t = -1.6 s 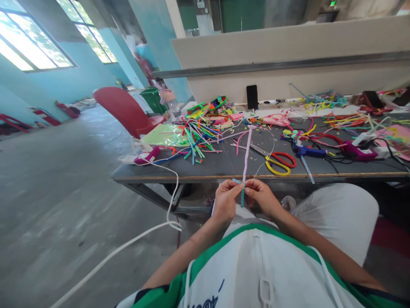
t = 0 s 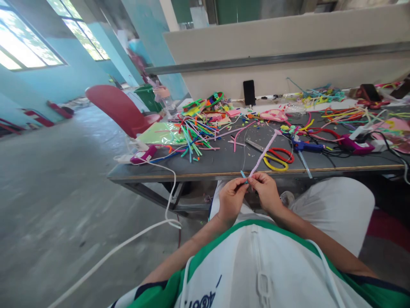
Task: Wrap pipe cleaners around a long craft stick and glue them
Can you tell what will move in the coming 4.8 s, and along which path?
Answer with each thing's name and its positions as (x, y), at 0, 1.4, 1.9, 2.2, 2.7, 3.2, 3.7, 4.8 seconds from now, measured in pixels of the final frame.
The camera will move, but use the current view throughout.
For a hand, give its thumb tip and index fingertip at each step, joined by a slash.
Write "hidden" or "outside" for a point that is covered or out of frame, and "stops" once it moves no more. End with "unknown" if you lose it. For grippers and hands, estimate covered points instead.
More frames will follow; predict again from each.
craft stick wrapped in pink and teal pipe cleaners: (259, 161) (255, 159) (260, 159) (261, 158) (260, 162) (259, 161) (269, 159) (259, 162)
left hand: (247, 185)/(248, 180) (243, 181)/(242, 179) (248, 184)/(248, 178) (250, 186)/(251, 181) (245, 188)/(249, 184) (247, 183)/(248, 189) (252, 187)/(252, 193) (246, 183)/(246, 182)
right hand: (248, 178)/(250, 181) (245, 181)/(246, 182) (251, 177)/(252, 180) (251, 180)/(252, 182) (247, 182)/(251, 186) (259, 180)/(255, 178) (254, 185)/(254, 184) (252, 182)/(250, 182)

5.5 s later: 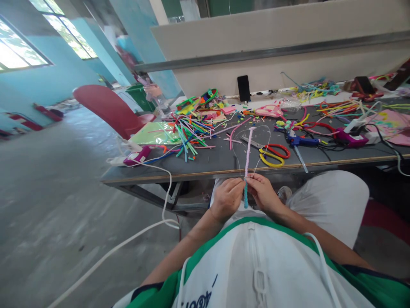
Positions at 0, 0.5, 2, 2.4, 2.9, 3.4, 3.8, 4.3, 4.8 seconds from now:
craft stick wrapped in pink and teal pipe cleaners: (247, 167) (250, 165) (251, 161) (249, 159) (249, 156) (250, 154) (245, 154) (243, 163) (243, 163)
left hand: (241, 191)/(249, 186) (242, 186)/(242, 188) (249, 188)/(251, 189) (250, 189)/(250, 189) (250, 191)/(249, 197) (242, 188)/(246, 189) (245, 187)/(244, 180) (242, 185)/(243, 185) (242, 185)/(244, 185)
right hand: (246, 179)/(246, 180) (243, 183)/(244, 183) (250, 176)/(248, 176) (249, 180)/(248, 184) (248, 183)/(252, 184) (246, 181)/(246, 181) (245, 182)/(245, 185) (245, 185)/(244, 188) (247, 187)/(246, 190)

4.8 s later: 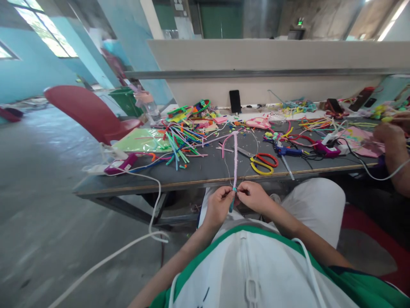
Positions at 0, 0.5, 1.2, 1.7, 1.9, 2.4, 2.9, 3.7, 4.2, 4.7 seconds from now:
craft stick wrapped in pink and teal pipe cleaners: (236, 171) (224, 167) (215, 165) (208, 163) (205, 163) (210, 163) (215, 166) (206, 172) stops
scissors with red and yellow handles: (257, 160) (257, 160) (257, 160) (254, 159) (264, 153) (255, 187) (252, 190) (253, 190) (253, 189) (252, 186)
left hand: (235, 193)/(236, 193) (228, 189)/(229, 189) (223, 180)/(222, 182) (218, 179)/(218, 180) (216, 176)/(215, 178) (221, 174)/(219, 178) (227, 179)/(225, 183) (225, 186)/(219, 185) stops
right hand: (240, 195)/(238, 198) (239, 195)/(235, 197) (291, 148)/(285, 145) (261, 166)/(255, 152) (261, 162)/(258, 152) (265, 198)/(252, 183) (256, 197)/(249, 184) (259, 194)/(251, 184) (260, 195)/(250, 184) (259, 190)/(248, 181)

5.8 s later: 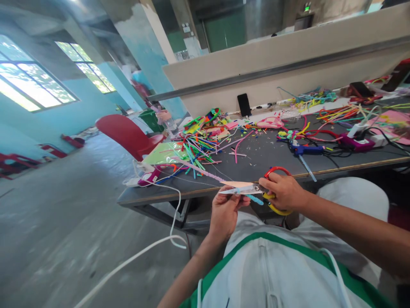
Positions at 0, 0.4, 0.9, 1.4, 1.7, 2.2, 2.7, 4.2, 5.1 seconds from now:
craft stick wrapped in pink and teal pipe cleaners: (218, 179) (208, 178) (214, 179) (214, 177) (218, 175) (218, 178) (222, 175) (223, 175) (228, 172)
scissors with red and yellow handles: (261, 189) (269, 178) (265, 163) stops
left hand: (240, 192)/(234, 190) (227, 186)/(225, 186) (229, 190)/(228, 188) (237, 194)/(236, 191) (238, 194)/(236, 190) (237, 194)/(238, 195) (239, 197)/(240, 191) stops
right hand: (271, 192)/(259, 183) (276, 183)/(266, 172) (266, 166)/(265, 148) (240, 204)/(241, 206) (240, 205)/(245, 209) (240, 205)/(246, 211) (241, 203)/(245, 209) (242, 206)/(245, 209) (241, 208)/(245, 211)

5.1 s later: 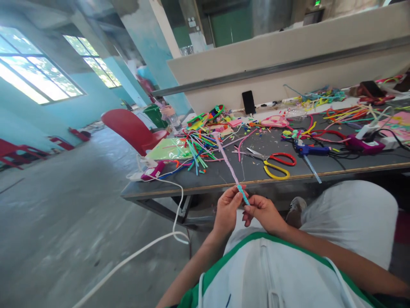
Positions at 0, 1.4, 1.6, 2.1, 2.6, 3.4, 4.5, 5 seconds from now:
craft stick wrapped in pink and teal pipe cleaners: (231, 170) (228, 165) (235, 167) (235, 163) (229, 160) (237, 163) (244, 162) (244, 162)
blue hot glue gun: (313, 150) (306, 148) (308, 149) (323, 139) (285, 173) (292, 181) (285, 197) (285, 197)
left hand: (242, 193)/(244, 189) (238, 190)/(240, 188) (241, 189)/(244, 187) (243, 189)/(245, 185) (236, 187)/(240, 183) (245, 193)/(248, 184) (249, 197)/(252, 190) (249, 196)/(252, 189)
right hand: (244, 207)/(247, 210) (309, 154)/(302, 146) (319, 154)/(314, 144) (315, 144)/(311, 140) (284, 186)/(277, 186) (283, 193)/(277, 190) (277, 207)/(275, 195) (277, 205)/(277, 201)

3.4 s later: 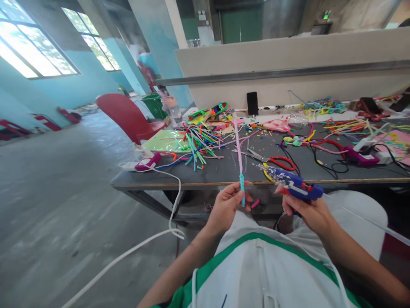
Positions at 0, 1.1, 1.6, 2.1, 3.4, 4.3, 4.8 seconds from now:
craft stick wrapped in pink and teal pipe cleaners: (240, 162) (248, 162) (247, 162) (248, 162) (248, 168) (250, 164) (249, 165)
blue hot glue gun: (295, 185) (286, 200) (285, 200) (284, 200) (281, 200) stops
left hand: (245, 193)/(248, 185) (250, 197)/(253, 191) (250, 197)/(253, 190) (250, 196)/(252, 189) (248, 195)/(252, 192) stops
right hand: (285, 196)/(278, 193) (276, 210)/(275, 198) (276, 208)/(276, 204) (276, 208)/(278, 210) stops

